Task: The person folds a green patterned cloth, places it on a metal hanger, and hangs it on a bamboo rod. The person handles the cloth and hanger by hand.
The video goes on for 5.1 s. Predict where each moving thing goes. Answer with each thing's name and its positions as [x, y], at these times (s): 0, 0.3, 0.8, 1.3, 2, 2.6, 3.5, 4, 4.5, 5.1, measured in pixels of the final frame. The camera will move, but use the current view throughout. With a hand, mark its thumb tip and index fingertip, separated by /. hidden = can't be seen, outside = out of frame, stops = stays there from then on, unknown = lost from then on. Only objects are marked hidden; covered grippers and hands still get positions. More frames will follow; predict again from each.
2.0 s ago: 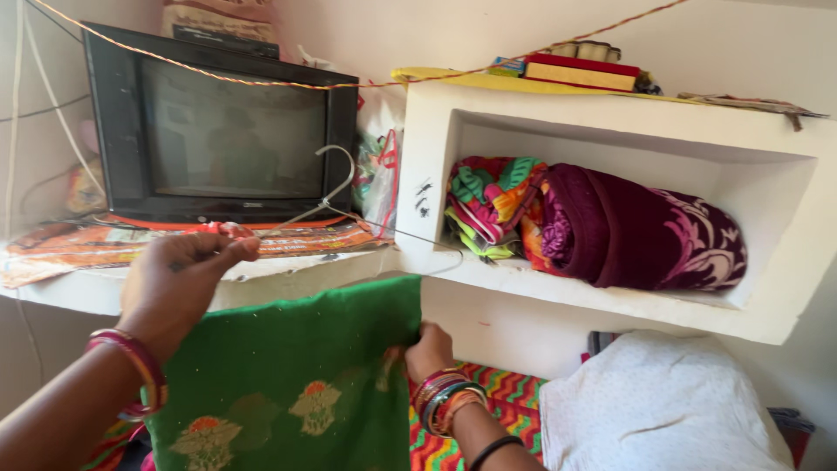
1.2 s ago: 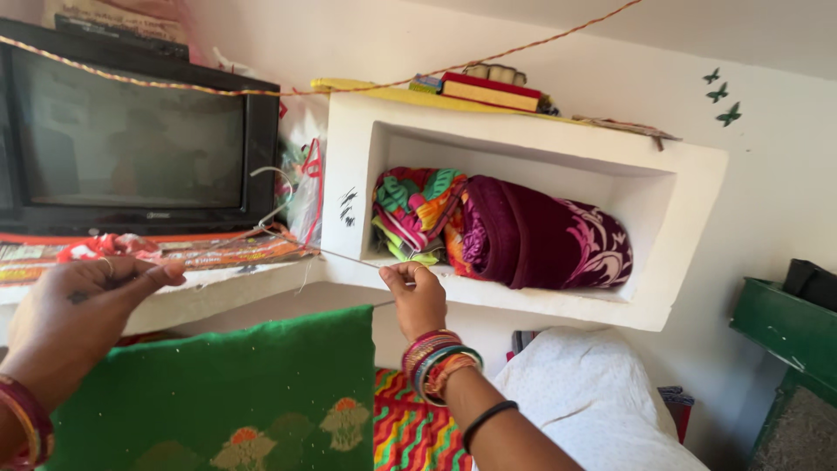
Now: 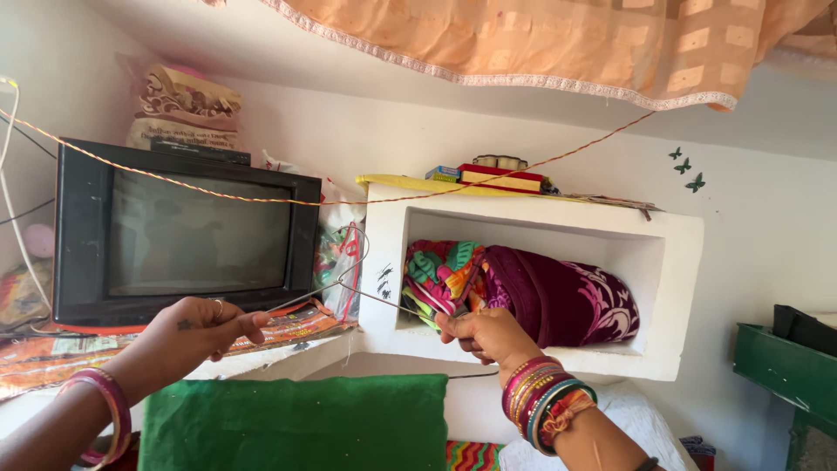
green patterned cloth: [296, 425] [313, 415] [335, 414] [357, 410] [367, 381] [365, 360] [412, 331] [470, 342] [551, 346] [655, 353]
metal wire hanger: [337, 300] [358, 286] [381, 269] [410, 237] [419, 182] [412, 163] [461, 156] [523, 147] [622, 135] [735, 132]
left hand: [265, 316]/[253, 344] [224, 321]/[214, 349] [251, 301]/[230, 331] [262, 268]/[246, 297] [273, 215]/[223, 249] [273, 199]/[224, 234] [335, 198]/[295, 224] [386, 195]/[344, 222] [455, 188]/[414, 212] [544, 188]/[495, 215]
right hand: [438, 315]/[451, 342] [460, 307]/[470, 337] [488, 297]/[496, 322] [521, 270]/[537, 299] [540, 214]/[567, 251] [534, 193]/[561, 235] [604, 198]/[650, 232] [696, 197]/[737, 228] [833, 196]/outside outside

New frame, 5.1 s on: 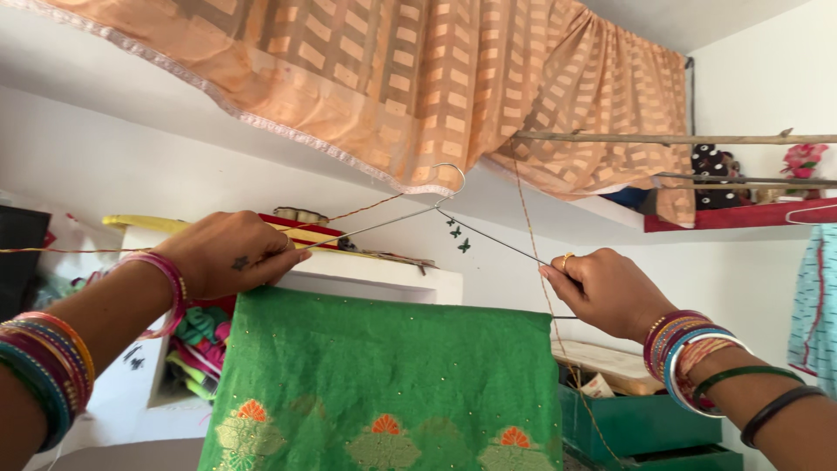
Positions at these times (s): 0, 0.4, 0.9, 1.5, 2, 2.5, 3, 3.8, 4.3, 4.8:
green patterned cloth: [387, 390] [431, 371] [493, 358] [558, 355] [612, 345] [659, 340] [690, 335] [723, 320] [724, 314] [737, 315]
metal wire hanger: [433, 226] [470, 226] [530, 228] [591, 236] [640, 235] [684, 231] [711, 225] [740, 219] [742, 220] [752, 222]
left hand: [309, 257]/[266, 279] [358, 257]/[321, 277] [427, 256]/[396, 274] [497, 262]/[475, 275] [543, 260]/[518, 275] [589, 255]/[559, 272] [616, 248]/[585, 262] [650, 244]/[623, 256] [656, 243]/[632, 255] [666, 245]/[641, 256]
right hand: [545, 271]/[567, 293] [580, 265]/[606, 288] [640, 265]/[663, 286] [708, 273]/[728, 288] [759, 257]/[790, 278] [805, 248]/outside [834, 238]/outside outside outside outside

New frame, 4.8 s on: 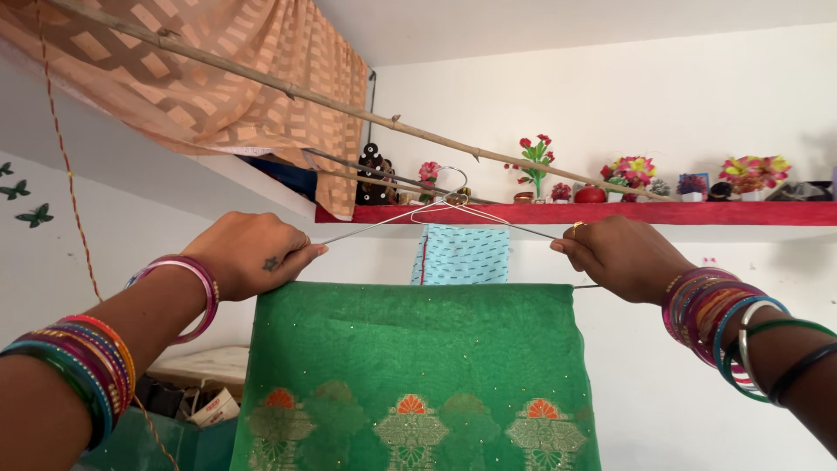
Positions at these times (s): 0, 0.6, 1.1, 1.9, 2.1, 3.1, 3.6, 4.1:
green patterned cloth: [415, 381] [420, 378] [421, 357] [424, 354] [425, 353] [433, 349] [432, 331] [431, 314]
metal wire hanger: [442, 217] [448, 223] [447, 216] [449, 226] [450, 227] [454, 236] [451, 230] [450, 223]
left hand: [320, 250]/[283, 272] [332, 250]/[292, 270] [344, 239]/[309, 255] [351, 250]/[317, 269] [354, 251]/[321, 269] [367, 258]/[337, 273] [374, 248]/[345, 263] [379, 239]/[351, 253]
right hand: [559, 240]/[585, 267] [558, 247]/[579, 269] [552, 241]/[573, 263] [545, 247]/[567, 269] [545, 248]/[565, 270] [534, 257]/[552, 274] [527, 248]/[541, 264] [519, 240]/[536, 257]

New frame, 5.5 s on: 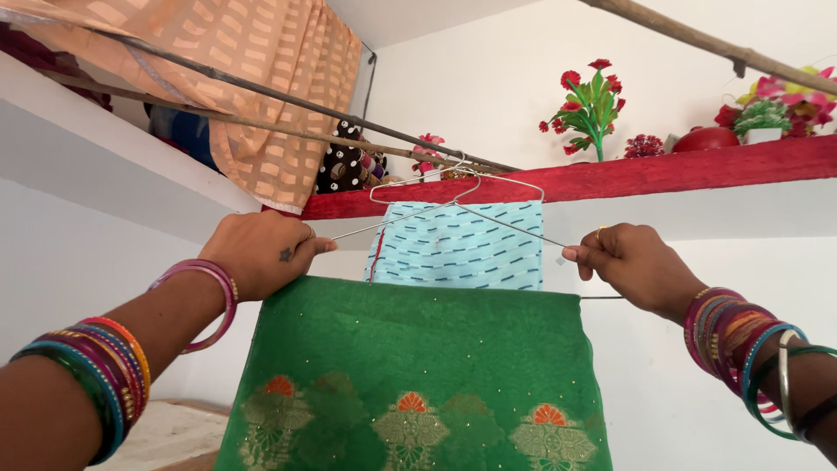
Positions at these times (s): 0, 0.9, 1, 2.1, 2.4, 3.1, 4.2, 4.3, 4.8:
green patterned cloth: [415, 379] [382, 325] [378, 315] [374, 276] [389, 260] [386, 245] [420, 228] [422, 227] [430, 235]
metal wire hanger: [451, 218] [429, 178] [429, 175] [406, 159] [401, 136] [417, 121] [435, 107] [435, 108] [432, 123]
left hand: [323, 241]/[301, 263] [303, 193]/[288, 205] [303, 192]/[292, 204] [320, 187]/[308, 205] [324, 181]/[315, 181] [371, 171]/[350, 152] [396, 141]/[373, 103] [395, 143]/[372, 105] [389, 150]/[366, 111]
right hand: [566, 251]/[592, 282] [541, 196]/[528, 216] [538, 192]/[519, 203] [487, 166]/[503, 170] [485, 139]/[484, 142] [481, 120]/[479, 118] [487, 93]/[492, 95] [488, 92]/[494, 93] [484, 106]/[489, 107]

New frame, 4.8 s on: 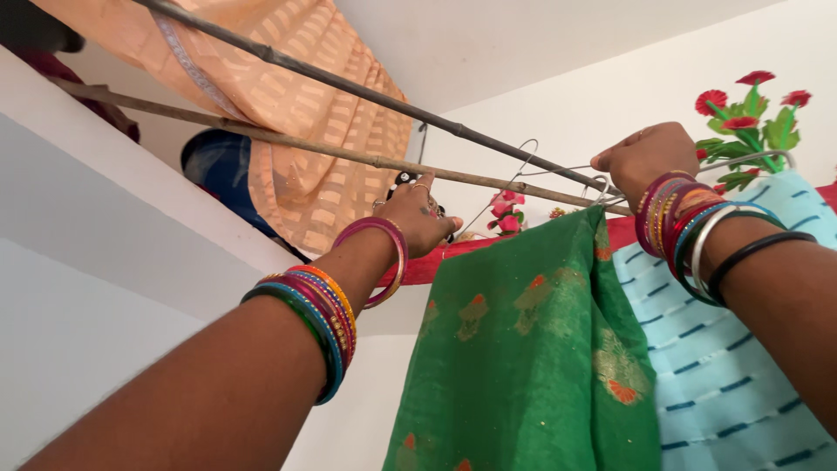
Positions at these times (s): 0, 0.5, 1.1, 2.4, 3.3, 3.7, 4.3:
green patterned cloth: [523, 351] [523, 358] [501, 335] [518, 319] [533, 315] [535, 313] [501, 342]
metal wire hanger: [518, 184] [521, 192] [508, 175] [515, 168] [513, 170] [510, 167] [507, 173]
left hand: [458, 225]/[423, 173] [454, 238]/[429, 186] [458, 241]/[431, 196] [480, 265]/[454, 250] [475, 254]/[445, 216] [480, 248]/[446, 213] [458, 267]/[435, 241]
right hand: [597, 158]/[605, 160] [594, 170]/[604, 175] [625, 177]/[588, 163] [596, 139]/[602, 141] [604, 149]/[594, 145] [591, 159]/[582, 154] [533, 233]/[520, 217]

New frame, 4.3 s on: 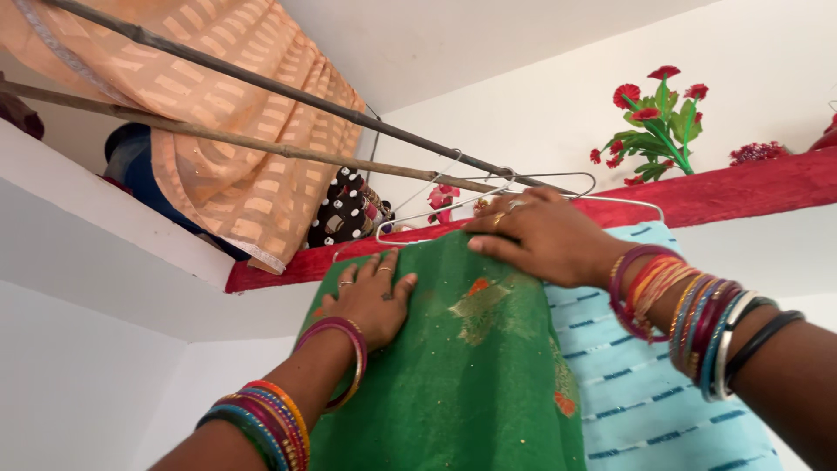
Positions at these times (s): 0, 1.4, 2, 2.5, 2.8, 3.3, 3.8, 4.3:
green patterned cloth: [438, 353] [394, 404] outside hidden hidden hidden hidden hidden
left hand: [411, 277]/[391, 250] [354, 300]/[329, 265] [327, 323]/[309, 271] [294, 306]/[279, 245] [232, 327]/[220, 255] [155, 355]/[158, 245] outside unknown
right hand: [479, 245]/[470, 228] [412, 331]/[409, 269] [409, 332]/[407, 264] [400, 311]/[400, 248] [358, 332]/[362, 270] [305, 349]/[311, 267] [225, 391]/[262, 276] unknown

